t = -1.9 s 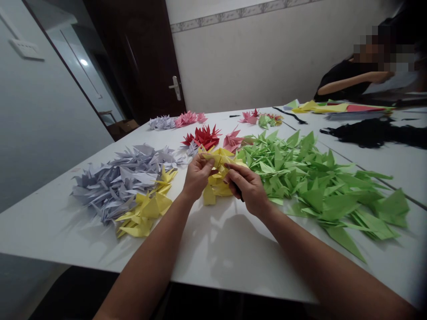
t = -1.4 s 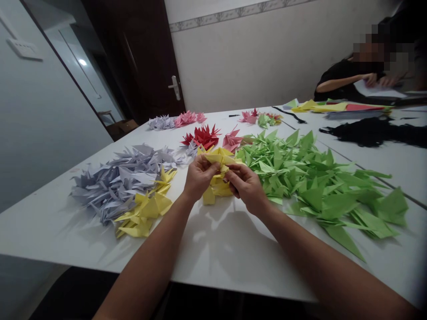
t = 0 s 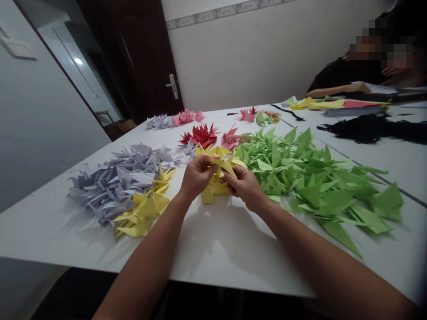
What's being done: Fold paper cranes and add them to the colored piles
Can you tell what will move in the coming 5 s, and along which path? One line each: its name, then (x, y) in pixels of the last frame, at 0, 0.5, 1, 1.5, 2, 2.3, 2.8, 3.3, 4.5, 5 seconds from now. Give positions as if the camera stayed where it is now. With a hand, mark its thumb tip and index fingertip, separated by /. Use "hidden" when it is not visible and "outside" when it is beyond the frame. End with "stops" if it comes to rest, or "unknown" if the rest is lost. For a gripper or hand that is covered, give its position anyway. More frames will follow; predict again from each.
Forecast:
yellow paper crane: (220, 161) (219, 161) (211, 158) (209, 155) (211, 158) (212, 157) (212, 157) (210, 156) hidden hidden
left hand: (221, 165)/(214, 162) (221, 165)/(216, 161) (209, 157)/(201, 156) (211, 164)/(210, 159) (215, 165)/(216, 160) (216, 165)/(217, 159) (216, 166)/(217, 160) (210, 160)/(209, 156) (201, 162)/(203, 168) (188, 153)/(185, 150)
right hand: (221, 172)/(224, 176) (221, 171)/(223, 175) (220, 173)/(220, 171) (220, 172)/(222, 171) (222, 170)/(223, 169) (221, 171)/(222, 168) (222, 171)/(222, 168) (222, 169)/(223, 168) (223, 169)/(226, 169) (219, 174)/(221, 172)

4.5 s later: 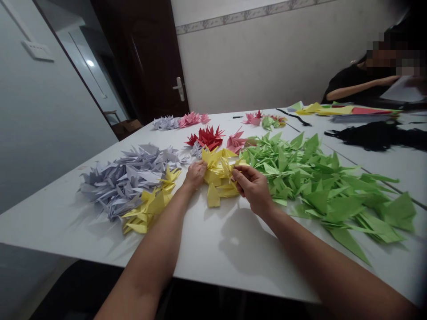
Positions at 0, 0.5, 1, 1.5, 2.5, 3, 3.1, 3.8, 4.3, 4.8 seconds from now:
small black tool: hidden hidden hidden hidden hidden (247, 196) (247, 196) (246, 186) (249, 184) (254, 183)
yellow paper crane: hidden (200, 150) (224, 157) (224, 156) (228, 157) (238, 164) (239, 165) (198, 148) (230, 163) hidden
left hand: (207, 163)/(209, 169) (196, 154)/(193, 150) (225, 163)/(215, 154) (225, 164)/(216, 156) (228, 169)/(226, 165) (231, 173)/(232, 170) (230, 174)/(233, 172) (200, 151)/(193, 152) (235, 167)/(226, 164) (198, 161)/(197, 157)
right hand: (231, 171)/(233, 171) (226, 175)/(228, 174) (232, 171)/(233, 169) (232, 170)/(233, 168) (231, 171)/(231, 173) (234, 167)/(237, 175) (234, 168)/(237, 175) (238, 165)/(240, 167) (236, 168)/(241, 167) (247, 160)/(255, 157)

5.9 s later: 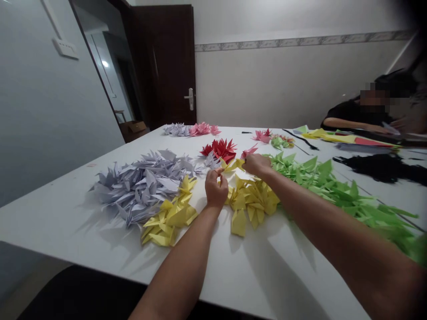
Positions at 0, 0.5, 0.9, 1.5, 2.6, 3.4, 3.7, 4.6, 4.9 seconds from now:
small black tool: hidden hidden (266, 181) (268, 177) (257, 184) (255, 184) (266, 180) (283, 177) (283, 178)
yellow paper crane: (234, 165) (231, 168) (234, 169) (242, 172) (243, 175) (245, 175) (237, 170) (251, 171) (255, 172)
left hand: (221, 175)/(224, 169) (232, 169)/(225, 160) (237, 171)/(227, 160) (248, 177)/(239, 164) (247, 182)/(246, 166) (248, 185)/(251, 169) (242, 175)/(235, 159) (259, 180)/(254, 176) (262, 182)/(258, 177)
right hand: (245, 165)/(246, 164) (250, 172)/(254, 176) (258, 180)/(253, 176) (262, 177)/(255, 171) (253, 187)/(244, 178) (256, 187)/(247, 186) (259, 182)/(253, 170) (264, 177)/(270, 170) (270, 174)/(271, 177)

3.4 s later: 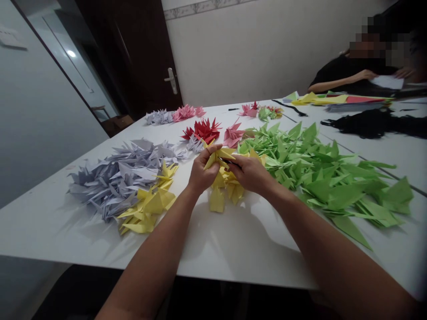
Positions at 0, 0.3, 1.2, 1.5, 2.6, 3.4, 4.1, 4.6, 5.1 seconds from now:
small black tool: (230, 162) (236, 156) (249, 150) (250, 150) (252, 146) (232, 159) stops
yellow paper crane: (218, 154) (208, 150) (218, 148) (221, 148) (231, 145) (210, 141) (211, 142) (211, 142) (206, 139)
left hand: (220, 164)/(222, 147) (212, 154)/(204, 139) (226, 156)/(222, 153) (228, 158)/(225, 153) (230, 167)/(227, 143) (214, 148)/(213, 146) (217, 150)/(216, 147) (218, 149)/(216, 147) (211, 145)/(207, 144)
right hand: (229, 165)/(222, 165) (229, 158)/(222, 147) (231, 153)/(236, 144) (237, 148)/(239, 151) (237, 146)/(241, 152) (223, 160)/(217, 157) stops

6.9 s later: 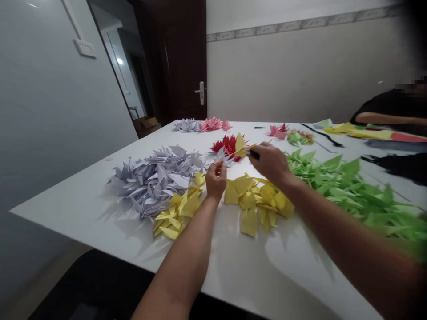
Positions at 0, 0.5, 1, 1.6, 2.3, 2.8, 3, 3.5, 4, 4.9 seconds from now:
small black tool: (254, 155) (264, 189) (298, 187) (291, 187) (282, 188) (277, 188) (277, 188) (277, 189) (285, 181) hidden
yellow paper crane: (242, 148) (259, 169) (249, 162) (267, 170) (264, 175) (273, 180) (274, 180) (275, 181) (245, 165) (252, 166)
left hand: (226, 166)/(226, 163) (261, 173)/(253, 161) (241, 156)/(249, 159) (265, 175)/(262, 163) (263, 185)/(265, 159) (271, 188)/(271, 163) (271, 189)/(273, 164) (273, 189)/(274, 166) (246, 167)/(249, 153) (250, 164)/(263, 155)
right hand: (250, 156)/(248, 155) (262, 185)/(258, 183) (286, 184)/(275, 181) (298, 178)/(283, 194) (267, 188)/(258, 181) (265, 187)/(261, 182) (265, 187)/(260, 182) (265, 187)/(262, 182) (280, 183)/(279, 177) (268, 187)/(261, 182)

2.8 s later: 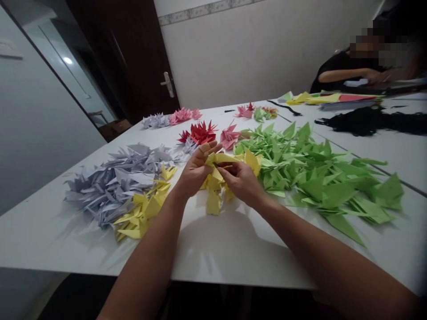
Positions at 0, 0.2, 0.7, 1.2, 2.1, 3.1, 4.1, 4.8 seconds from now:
small black tool: (228, 167) (228, 167) (229, 168) (229, 158) hidden hidden (239, 154) (233, 166)
yellow paper crane: (220, 160) (220, 160) (221, 161) (196, 151) (201, 150) (206, 151) hidden hidden
left hand: (218, 168)/(216, 144) (219, 169)/(217, 145) (220, 169)/(218, 146) (198, 153)/(198, 138) (200, 149)/(210, 137) (207, 151)/(214, 140) unknown
right hand: (216, 168)/(215, 165) (216, 168)/(215, 165) (217, 169)/(216, 165) (223, 161)/(225, 156) (217, 168)/(213, 165) (218, 169)/(211, 168) (233, 154)/(231, 152) (223, 166)/(221, 160)

